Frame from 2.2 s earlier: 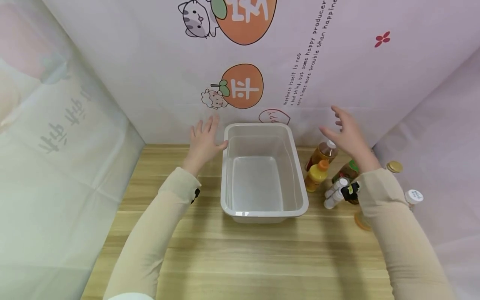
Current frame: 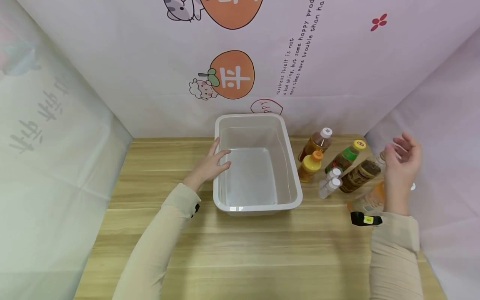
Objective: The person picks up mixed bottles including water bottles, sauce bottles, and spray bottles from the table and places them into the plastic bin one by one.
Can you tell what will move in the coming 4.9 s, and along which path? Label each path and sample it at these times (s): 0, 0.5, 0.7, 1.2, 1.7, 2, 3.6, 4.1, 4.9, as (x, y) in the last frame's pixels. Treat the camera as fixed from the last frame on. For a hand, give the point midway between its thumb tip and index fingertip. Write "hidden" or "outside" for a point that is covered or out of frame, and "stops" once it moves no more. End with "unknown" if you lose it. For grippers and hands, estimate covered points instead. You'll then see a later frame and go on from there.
clear bottle with orange label and white cap: (373, 199) (373, 199) (373, 199) (373, 199) (373, 199) (364, 196) hidden (383, 168) (319, 134)
right hand: (399, 139) (416, 146) (422, 151) (418, 162) (409, 170) (406, 173) unknown

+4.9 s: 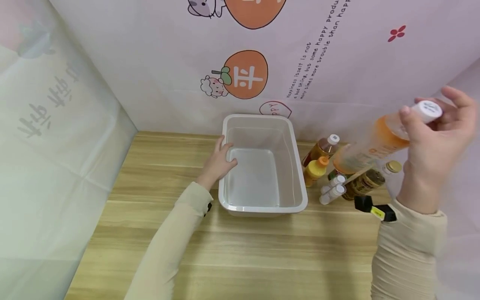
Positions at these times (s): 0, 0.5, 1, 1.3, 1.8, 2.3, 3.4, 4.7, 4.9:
clear bottle with orange label and white cap: (377, 140) (323, 129) (286, 135) (274, 138) (255, 134) (244, 141) stops
right hand: (426, 100) (345, 86) (295, 96) (280, 103) (264, 107) (255, 114) (246, 119) (258, 103) (261, 100)

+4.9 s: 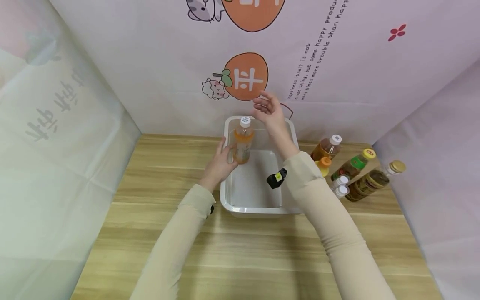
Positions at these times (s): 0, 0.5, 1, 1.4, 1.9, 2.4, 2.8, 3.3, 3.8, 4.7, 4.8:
right hand: (261, 101) (275, 118) (301, 120) (335, 119) (377, 127) (408, 142) (413, 155) (411, 163) (406, 164) (402, 166) (401, 165)

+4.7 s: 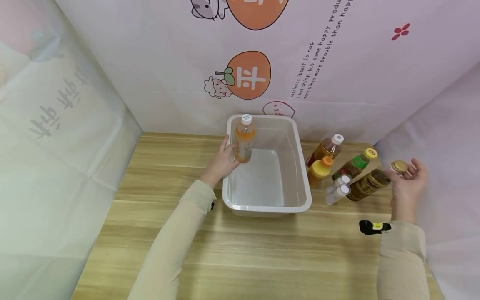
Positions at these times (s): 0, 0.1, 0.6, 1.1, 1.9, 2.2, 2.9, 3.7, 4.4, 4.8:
dark bottle with gold cap: (372, 182) (372, 182) (369, 183) (373, 183) (406, 169) (408, 158) (348, 131) (291, 128) (272, 134) (264, 137)
right hand: (404, 165) (404, 165) (402, 164) (405, 164) (452, 141) (451, 123) (380, 87) (306, 90) (282, 104) (276, 109)

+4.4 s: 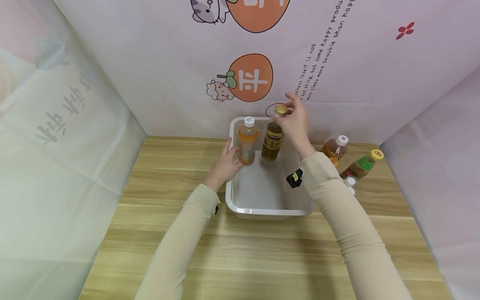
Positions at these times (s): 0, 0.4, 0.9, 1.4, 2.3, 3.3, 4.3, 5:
dark bottle with gold cap: (274, 137) (266, 140) (265, 143) stops
right hand: (285, 106) (278, 111) (276, 115) (275, 117) (273, 121) (280, 110) (342, 90) (394, 109)

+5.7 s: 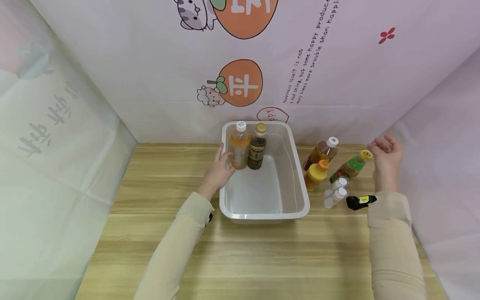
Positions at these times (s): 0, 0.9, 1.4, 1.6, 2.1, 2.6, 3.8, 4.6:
right hand: (383, 138) (374, 150) (373, 150) (372, 151) (372, 150) (373, 151) (401, 137) (408, 109)

